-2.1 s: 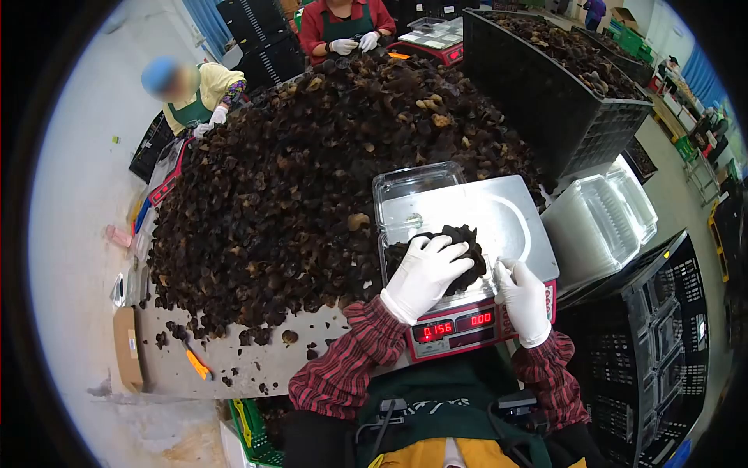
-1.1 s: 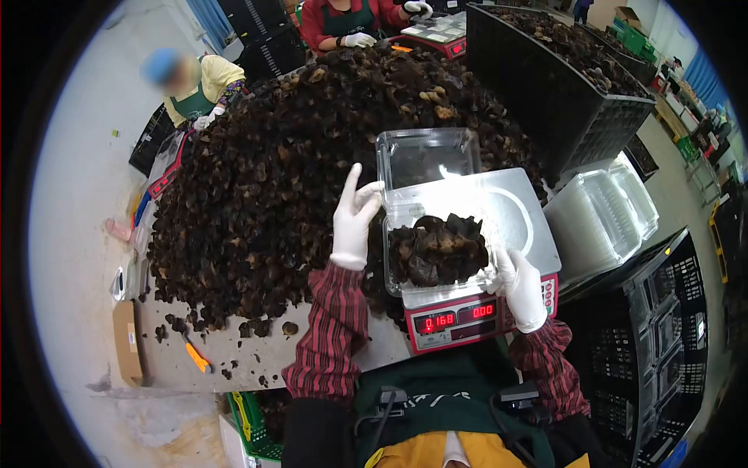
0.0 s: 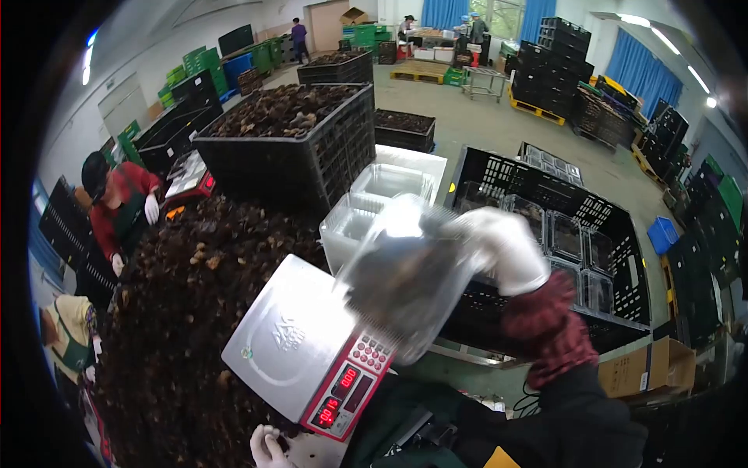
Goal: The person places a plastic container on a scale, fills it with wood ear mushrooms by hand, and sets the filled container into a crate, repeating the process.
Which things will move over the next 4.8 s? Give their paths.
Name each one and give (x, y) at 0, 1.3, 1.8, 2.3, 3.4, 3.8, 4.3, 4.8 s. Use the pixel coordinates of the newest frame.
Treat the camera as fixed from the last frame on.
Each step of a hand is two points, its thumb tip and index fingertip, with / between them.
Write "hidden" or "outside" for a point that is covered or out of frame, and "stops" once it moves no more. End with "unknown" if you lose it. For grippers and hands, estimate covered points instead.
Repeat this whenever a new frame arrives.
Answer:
clear plastic clamshell container: hidden (366, 222) (302, 304) (298, 319) stops
left hand: (270, 434)/(266, 426) (308, 446)/(301, 442) (307, 447)/(301, 443) (242, 426)/(230, 420) (236, 460)/(233, 464) outside (253, 463)/(237, 458) (245, 447)/(229, 440)
right hand: (465, 240)/(451, 234) (372, 240)/(384, 234) (354, 339)/(356, 331) (359, 426)/(352, 417) (320, 467)/(316, 465) stops

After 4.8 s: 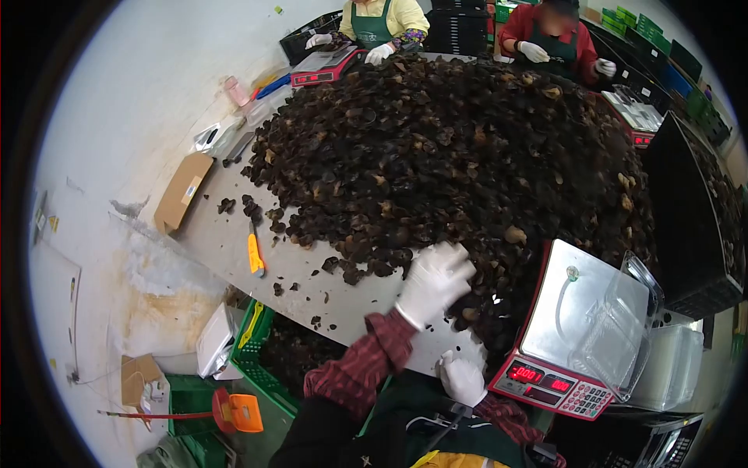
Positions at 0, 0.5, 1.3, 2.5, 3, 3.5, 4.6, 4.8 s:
clear plastic clamshell container: (618, 330) (618, 330) (618, 330) (620, 327) (580, 305) stops
handful of wood ear mushrooms: hidden hidden hidden (415, 278) (568, 326) stops
handful of wood ear mushrooms: hidden hidden hidden hidden hidden hidden (415, 255) (490, 264)
left hand: (463, 286)/(467, 266) (472, 307)/(479, 283) (409, 285)/(412, 261) (416, 256)/(424, 257) (594, 322)/(604, 306) (442, 328)/(450, 310) (431, 249)/(428, 239) (508, 268)/(513, 254)
right hand: (441, 365)/(446, 355) (443, 364)/(447, 354) (441, 363)/(446, 359) (629, 373)/(629, 366) (597, 350)/(594, 347) (623, 353)/(622, 348) (611, 324)/(617, 313) (612, 336)/(622, 327)

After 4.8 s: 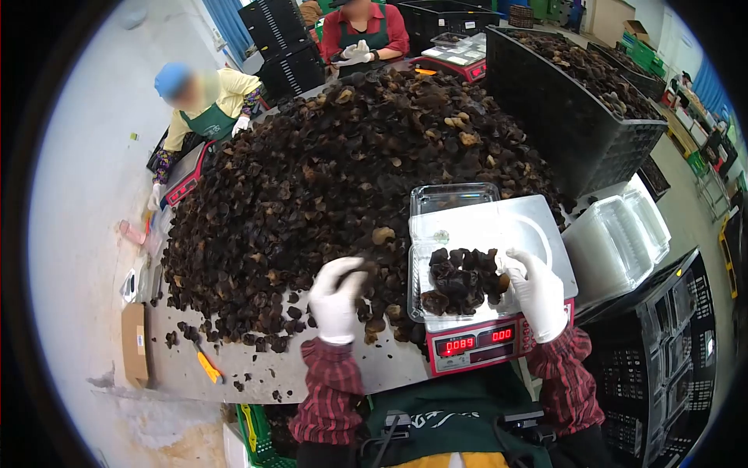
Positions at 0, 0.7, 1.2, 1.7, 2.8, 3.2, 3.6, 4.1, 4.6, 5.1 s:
handful of wood ear mushrooms: (361, 276) (453, 269) (453, 269) hidden hidden hidden hidden hidden hidden hidden
left hand: (361, 276)/(356, 262) (376, 272)/(374, 254) (348, 278)/(347, 270) (478, 295)/(489, 279) (419, 291)/(421, 273) (464, 302)/(473, 280) (436, 266)/(437, 248) (280, 409)/(277, 401) (378, 321)/(376, 311) (453, 270)/(455, 248)
right hand: (512, 267)/(518, 252) (528, 272)/(533, 257) (529, 276)/(533, 263) (517, 284)/(517, 270) (455, 271)/(462, 257) (479, 241)/(480, 236) (462, 260)/(456, 247) (539, 237)/(534, 229) (564, 279)/(559, 272) (526, 288)/(525, 279)

